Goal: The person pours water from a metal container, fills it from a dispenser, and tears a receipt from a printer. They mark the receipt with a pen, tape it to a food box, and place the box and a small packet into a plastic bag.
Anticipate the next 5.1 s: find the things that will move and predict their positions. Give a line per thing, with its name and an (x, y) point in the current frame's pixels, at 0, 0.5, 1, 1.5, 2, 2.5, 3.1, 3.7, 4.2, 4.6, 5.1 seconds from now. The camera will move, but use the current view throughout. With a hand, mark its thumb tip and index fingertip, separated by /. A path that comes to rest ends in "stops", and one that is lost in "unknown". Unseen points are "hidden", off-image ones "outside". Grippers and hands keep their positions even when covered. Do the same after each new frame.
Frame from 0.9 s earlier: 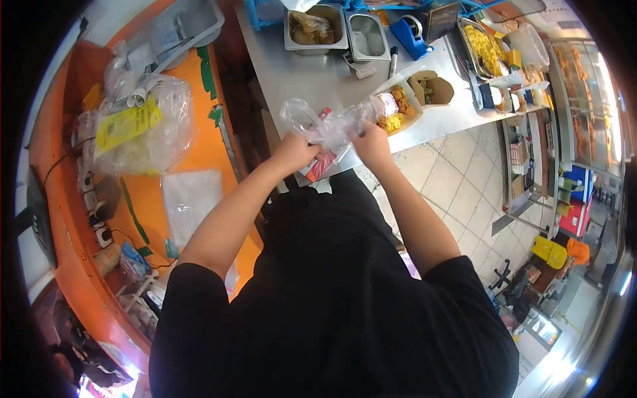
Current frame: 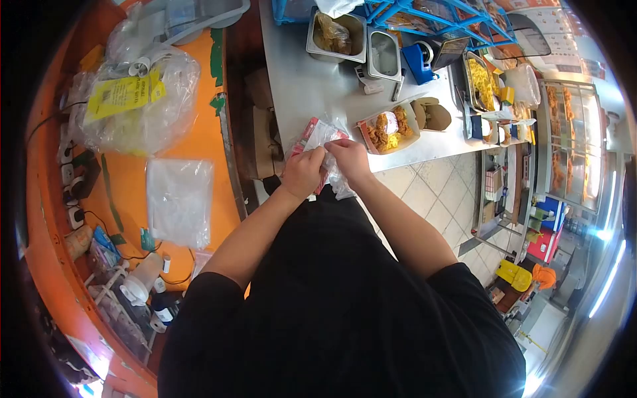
left hand: (320, 163)/(320, 158) (314, 143)/(314, 139) (315, 143)/(318, 139) (314, 142)/(316, 138) (316, 142)/(315, 138) (313, 142)/(314, 137) (312, 142)/(314, 135) (311, 140)/(316, 136) (302, 144)/(299, 125) (331, 156)/(314, 138) (329, 157)/(308, 139)
right hand: (329, 143)/(329, 147) (328, 150)/(329, 147) (329, 149)/(331, 147) (331, 150)/(331, 147) (333, 153)/(331, 152) (331, 155)/(327, 151) (329, 151)/(326, 149) (334, 156)/(326, 146) (470, 108)/(473, 103) (441, 74)/(449, 62) (453, 62)/(458, 56)

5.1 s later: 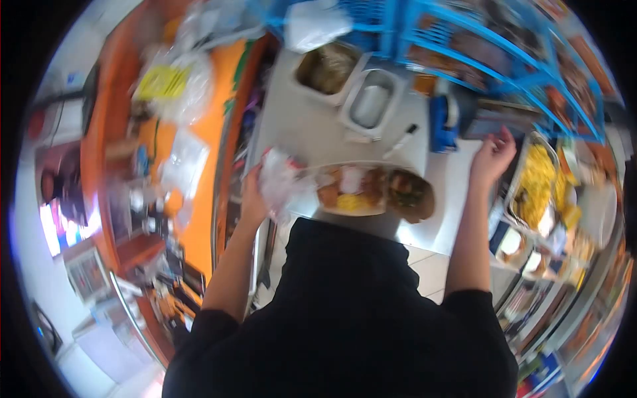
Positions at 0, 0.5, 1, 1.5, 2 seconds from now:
red food box in clear plastic bag: (280, 183) (254, 193) (76, 228) (91, 213) hidden
left hand: (272, 187)/(259, 165) (189, 224)/(186, 216) (174, 254)/(173, 250) (171, 253)/(168, 249) (144, 218)/(143, 218)
right hand: (481, 135)/(493, 128) (255, 200)/(255, 184) (64, 222)/(64, 221) (87, 218)/(79, 212) (127, 233)/(115, 229)

